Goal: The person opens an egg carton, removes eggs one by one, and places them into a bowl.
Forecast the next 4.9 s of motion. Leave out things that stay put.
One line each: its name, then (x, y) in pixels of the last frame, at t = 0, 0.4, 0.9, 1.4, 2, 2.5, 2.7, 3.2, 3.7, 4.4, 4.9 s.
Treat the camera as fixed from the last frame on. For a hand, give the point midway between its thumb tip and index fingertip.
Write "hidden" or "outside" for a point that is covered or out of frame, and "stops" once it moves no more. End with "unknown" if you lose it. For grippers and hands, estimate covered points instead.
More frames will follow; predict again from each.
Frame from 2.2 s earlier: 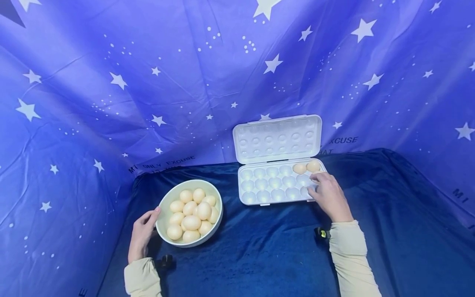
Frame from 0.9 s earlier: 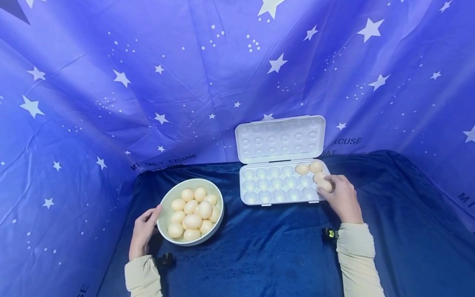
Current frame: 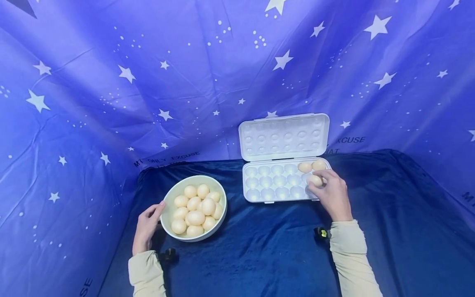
pale brown egg: (315, 181) (295, 181) (272, 179) (243, 190) (220, 201) (211, 205) (208, 207) stops
right hand: (319, 179) (300, 180) (274, 179) (245, 190) (221, 201) (212, 205) (210, 207) (207, 208) (210, 205) (240, 191) (262, 183)

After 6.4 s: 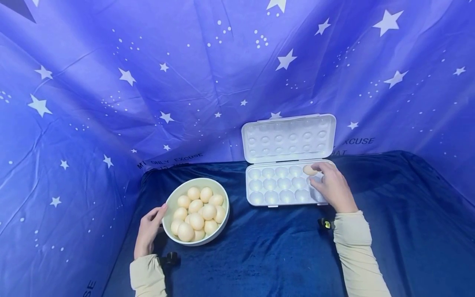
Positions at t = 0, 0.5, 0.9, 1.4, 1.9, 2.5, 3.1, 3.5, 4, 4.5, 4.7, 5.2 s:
pale brown egg: (327, 179) (327, 179) (327, 179) (327, 179) (327, 175) (321, 173) (298, 174) (278, 176) (252, 186) (229, 198) (222, 204) (216, 211)
right hand: (320, 173) (331, 177) (332, 178) (333, 177) (333, 175) (327, 173) (303, 174) (282, 177) (256, 187) (231, 200) (224, 206) (217, 213)

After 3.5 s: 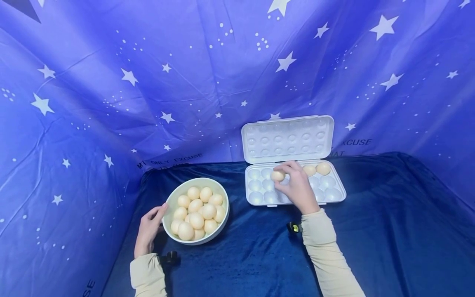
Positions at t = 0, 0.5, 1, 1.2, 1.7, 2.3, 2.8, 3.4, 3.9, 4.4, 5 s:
pale brown egg: (278, 176) (252, 185) (229, 198) (222, 203) (216, 211) (210, 214) (211, 214) (215, 218) stops
right hand: (281, 176) (255, 186) (231, 200) (224, 205) (217, 212) (211, 213) (219, 207) (247, 189) (273, 180) (297, 172) (311, 167)

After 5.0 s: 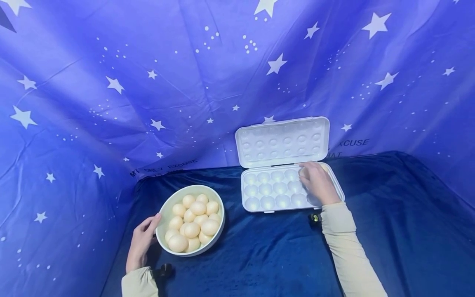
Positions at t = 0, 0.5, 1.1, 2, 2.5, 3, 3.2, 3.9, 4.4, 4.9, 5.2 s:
pale brown egg: (304, 172) (304, 173) (307, 170) (302, 167) (278, 166) (253, 173) (244, 179) (215, 201) (208, 208) stops
right hand: (308, 170) (313, 171) (314, 170) (310, 168) (285, 166) (259, 174) (250, 181) (219, 202) (210, 208) stops

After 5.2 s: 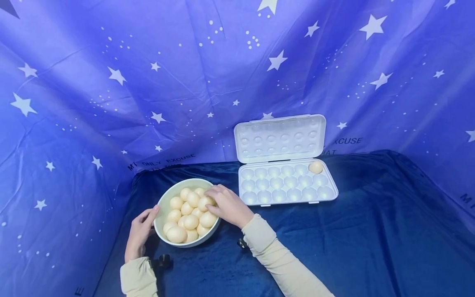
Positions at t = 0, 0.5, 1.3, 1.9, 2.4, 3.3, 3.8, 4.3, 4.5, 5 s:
right hand: (210, 201) (229, 197) (279, 177) (304, 166) (315, 163) (321, 165) stops

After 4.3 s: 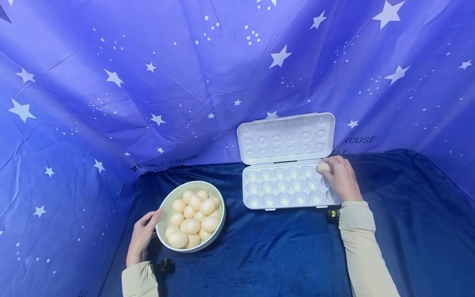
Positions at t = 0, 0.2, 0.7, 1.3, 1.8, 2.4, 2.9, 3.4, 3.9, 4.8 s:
pale brown egg: (323, 167) (325, 167) (325, 168) (318, 165) (308, 170) (289, 175) (266, 182) (243, 193) (223, 203) (212, 208)
right hand: (329, 166) (330, 165) (329, 167) (322, 165) (312, 169) (293, 174) (270, 181) (247, 193) (226, 202) (214, 208)

